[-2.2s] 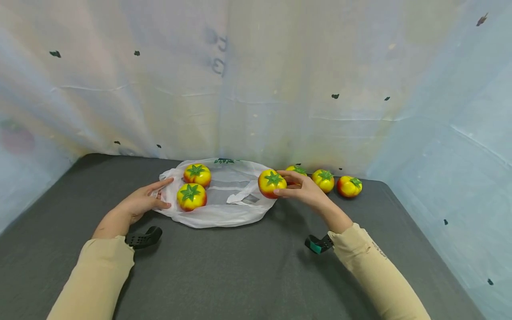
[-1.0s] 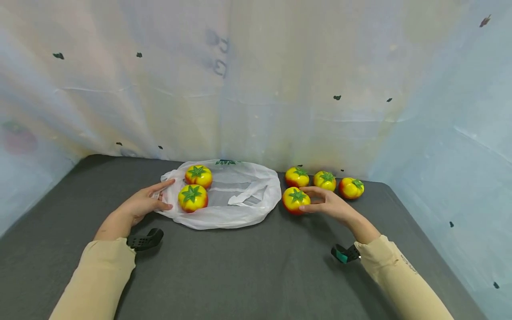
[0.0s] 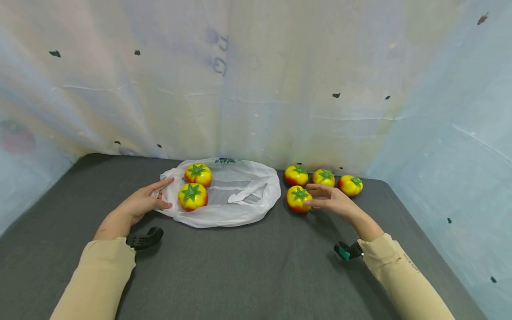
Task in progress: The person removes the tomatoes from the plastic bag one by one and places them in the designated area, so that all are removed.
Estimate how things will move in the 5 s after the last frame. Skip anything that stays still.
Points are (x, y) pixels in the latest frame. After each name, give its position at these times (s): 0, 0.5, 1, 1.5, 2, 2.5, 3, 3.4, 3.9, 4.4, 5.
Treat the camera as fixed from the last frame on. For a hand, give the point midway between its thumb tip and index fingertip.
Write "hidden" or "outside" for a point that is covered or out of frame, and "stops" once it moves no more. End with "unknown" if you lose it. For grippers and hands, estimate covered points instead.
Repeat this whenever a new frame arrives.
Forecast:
right hand: (304, 195) (307, 188) (302, 179) (288, 176) (270, 174) (252, 176) (237, 178) (223, 180) (210, 185) (198, 188) (189, 191)

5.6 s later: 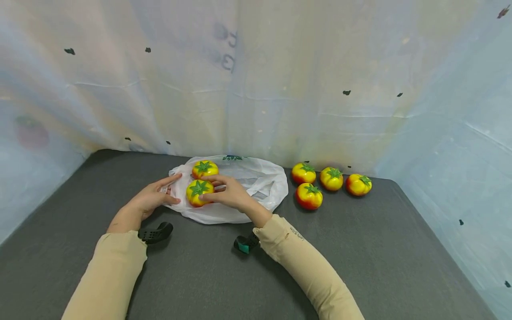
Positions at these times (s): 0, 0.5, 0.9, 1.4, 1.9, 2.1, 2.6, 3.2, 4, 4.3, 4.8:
yellow-red tomato: (200, 193) (199, 192) (201, 190) (216, 188) (230, 186) (233, 186) (246, 184) (262, 183) (278, 186) (285, 185) (302, 183)
right hand: (196, 189) (195, 189) (199, 187) (214, 185) (227, 183) (230, 183) (245, 181) (262, 180) (279, 183) (286, 182) (303, 179)

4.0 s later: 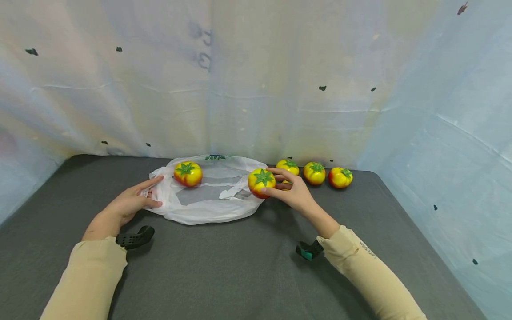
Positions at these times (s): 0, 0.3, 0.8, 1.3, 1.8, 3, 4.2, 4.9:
yellow-red tomato: (262, 183) (268, 182) (285, 179) (297, 178) (309, 178) (322, 188) (318, 193) (316, 195)
right hand: (262, 180) (269, 179) (285, 175) (298, 175) (310, 175) (323, 184) (321, 190) (328, 182)

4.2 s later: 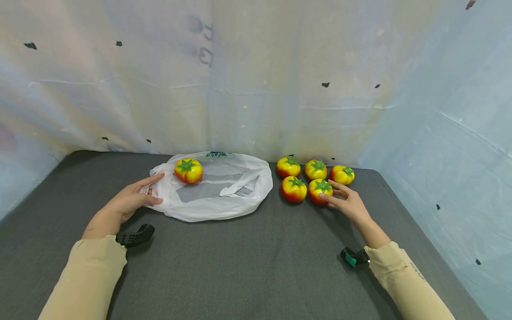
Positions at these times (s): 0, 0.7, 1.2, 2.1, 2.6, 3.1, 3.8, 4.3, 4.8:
right hand: (322, 188) (330, 180) (328, 173) (302, 170) (284, 168) (272, 168) (252, 164) (237, 160) (223, 155)

